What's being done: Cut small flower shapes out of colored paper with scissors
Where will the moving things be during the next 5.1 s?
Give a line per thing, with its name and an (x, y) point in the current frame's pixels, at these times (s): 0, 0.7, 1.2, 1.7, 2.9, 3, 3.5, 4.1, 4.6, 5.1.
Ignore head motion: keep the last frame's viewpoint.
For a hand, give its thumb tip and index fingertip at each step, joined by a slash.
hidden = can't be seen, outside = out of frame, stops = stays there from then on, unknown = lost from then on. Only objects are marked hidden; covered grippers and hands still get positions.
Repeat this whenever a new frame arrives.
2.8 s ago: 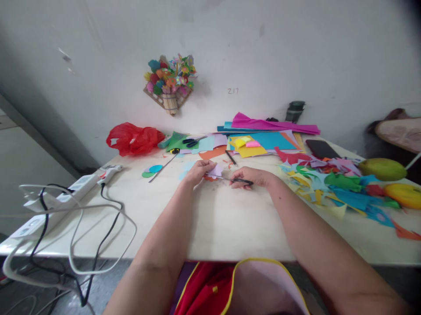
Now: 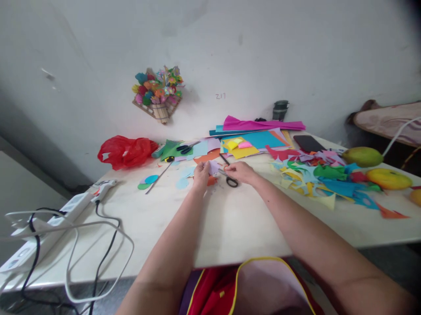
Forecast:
black-handled metal scissors: (227, 178) (227, 178) (227, 178) (227, 178) (227, 178) (227, 178) (227, 178) (227, 174) (228, 171) (229, 167)
left hand: (210, 160)/(209, 166) (220, 169)/(217, 170) (218, 171)/(215, 174) (219, 173)/(215, 176) (219, 172)/(219, 174) (220, 172)/(219, 174) (217, 170)/(217, 166) (212, 165)/(212, 165) stops
right hand: (225, 174)/(225, 176) (223, 172)/(223, 175) (226, 167)/(225, 172) (223, 167)/(222, 170) (222, 168)/(220, 168) (223, 168)/(221, 168) (225, 167)/(224, 170) (233, 179)/(230, 174) (237, 175)/(233, 171) (224, 171)/(223, 167)

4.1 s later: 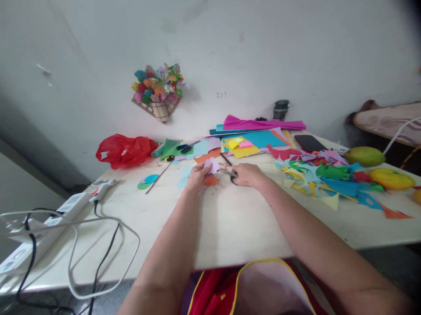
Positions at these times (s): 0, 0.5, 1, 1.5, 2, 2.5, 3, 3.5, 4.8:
right hand: (235, 179)/(231, 173) (238, 175)/(234, 171) (226, 170)/(224, 167) (221, 174)/(222, 174) (221, 175)/(222, 175) (221, 174)/(220, 175) (218, 174)/(219, 176) stops

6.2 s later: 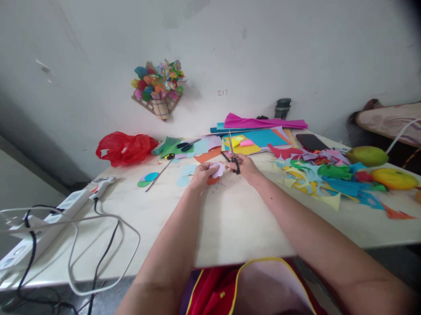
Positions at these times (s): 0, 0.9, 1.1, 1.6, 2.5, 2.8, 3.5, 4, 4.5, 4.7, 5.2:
black-handled metal scissors: (234, 157) (231, 157) (231, 157) (234, 160) (231, 159) (230, 158) (234, 167) (234, 172) stops
lilac paper flower cutout: (218, 170) (218, 172) (217, 171) (215, 165) (219, 164) (220, 163) (210, 159) (210, 160) (214, 162) stops
left hand: (220, 167)/(218, 169) (223, 169)/(221, 170) (224, 168)/(221, 170) (220, 167)/(218, 165) (223, 170)/(220, 170) (222, 167)/(217, 168) (208, 159)/(205, 163) (208, 162)/(206, 164) stops
right hand: (225, 165)/(229, 159) (223, 167)/(227, 159) (224, 167)/(226, 159) (225, 167)/(228, 161) (224, 168)/(227, 159) (223, 167)/(226, 158) (229, 171)/(235, 175) (233, 178)/(236, 180) (230, 180)/(231, 181) stops

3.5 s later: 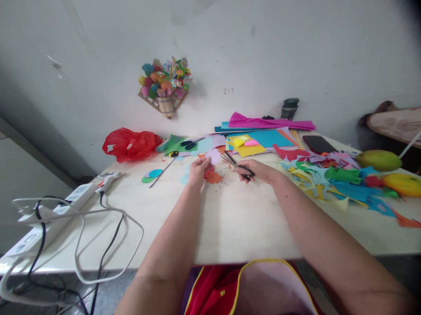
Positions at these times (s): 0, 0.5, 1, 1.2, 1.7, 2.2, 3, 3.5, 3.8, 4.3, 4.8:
black-handled metal scissors: (237, 166) (238, 172) (237, 173) (237, 174) (237, 173) (236, 173) (236, 173) (235, 173) stops
right hand: (232, 170)/(238, 175) (236, 178)/(239, 180) (234, 179)/(235, 180) (233, 179)/(234, 180) (233, 180)/(234, 180) (233, 178)/(234, 180) (233, 178)/(234, 180) (232, 177)/(233, 179) (233, 178)/(232, 178) (233, 181)/(232, 180) (233, 183)/(231, 182)

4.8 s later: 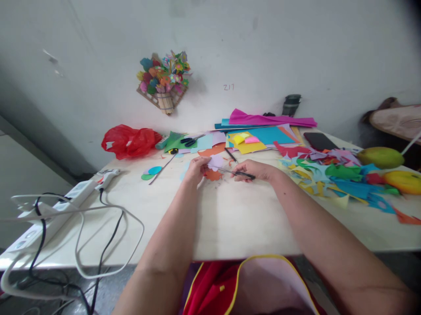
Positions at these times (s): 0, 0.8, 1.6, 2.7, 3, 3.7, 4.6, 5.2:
black-handled metal scissors: (235, 173) (234, 175) (238, 156) (237, 155) (235, 160) (237, 154) (233, 165) (232, 166)
lilac paper flower cutout: (216, 162) (214, 160) (221, 158) (220, 163) (217, 162) (225, 167) (220, 165) (218, 164)
left hand: (211, 158)/(209, 161) (209, 155)/(206, 159) (216, 155)/(214, 158) (225, 165)/(223, 163) (221, 160)/(220, 159) (224, 164)/(220, 166) (222, 160)/(219, 163) (218, 159)/(216, 162)
right hand: (233, 180)/(231, 179) (232, 185)/(232, 181) (228, 163)/(232, 157) (227, 162)/(232, 155) (224, 167)/(229, 160) (228, 161)/(231, 154) (227, 170)/(229, 171) (226, 170)/(230, 171)

